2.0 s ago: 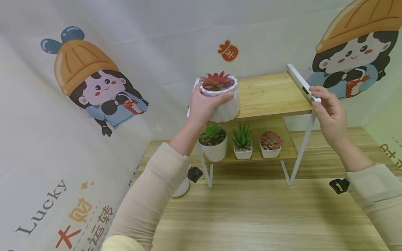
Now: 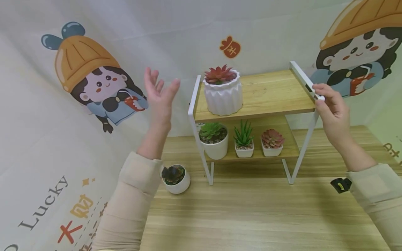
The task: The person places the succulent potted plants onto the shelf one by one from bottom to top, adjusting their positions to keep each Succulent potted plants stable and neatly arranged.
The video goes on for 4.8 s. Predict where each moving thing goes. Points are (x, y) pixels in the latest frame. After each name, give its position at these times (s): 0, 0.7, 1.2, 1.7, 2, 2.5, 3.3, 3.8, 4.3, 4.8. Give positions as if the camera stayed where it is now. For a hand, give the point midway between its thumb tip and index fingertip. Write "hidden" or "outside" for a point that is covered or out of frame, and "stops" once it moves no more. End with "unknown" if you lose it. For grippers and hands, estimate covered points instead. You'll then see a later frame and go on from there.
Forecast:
orange-green succulent in round white pot: (177, 180) (177, 180) (177, 180) (177, 179) (179, 178) (179, 178) (186, 189) (206, 197) (223, 191) (247, 173)
left hand: (162, 78) (152, 148) (163, 167) (169, 174) (172, 174) (172, 174) (178, 183) (196, 189) (212, 183) (236, 166)

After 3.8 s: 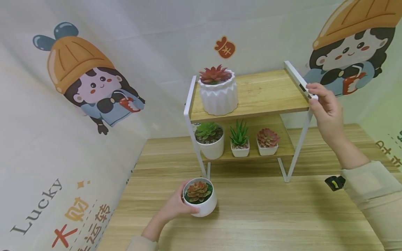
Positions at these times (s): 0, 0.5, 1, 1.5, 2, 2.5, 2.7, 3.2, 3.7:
orange-green succulent in round white pot: (200, 197) (217, 191) (242, 172) (261, 138) (276, 104) (282, 88) (284, 86) (281, 85) hidden
left hand: (193, 190) (209, 183) (232, 166) (248, 134) (263, 101) (270, 86) (271, 82) (266, 80) unknown

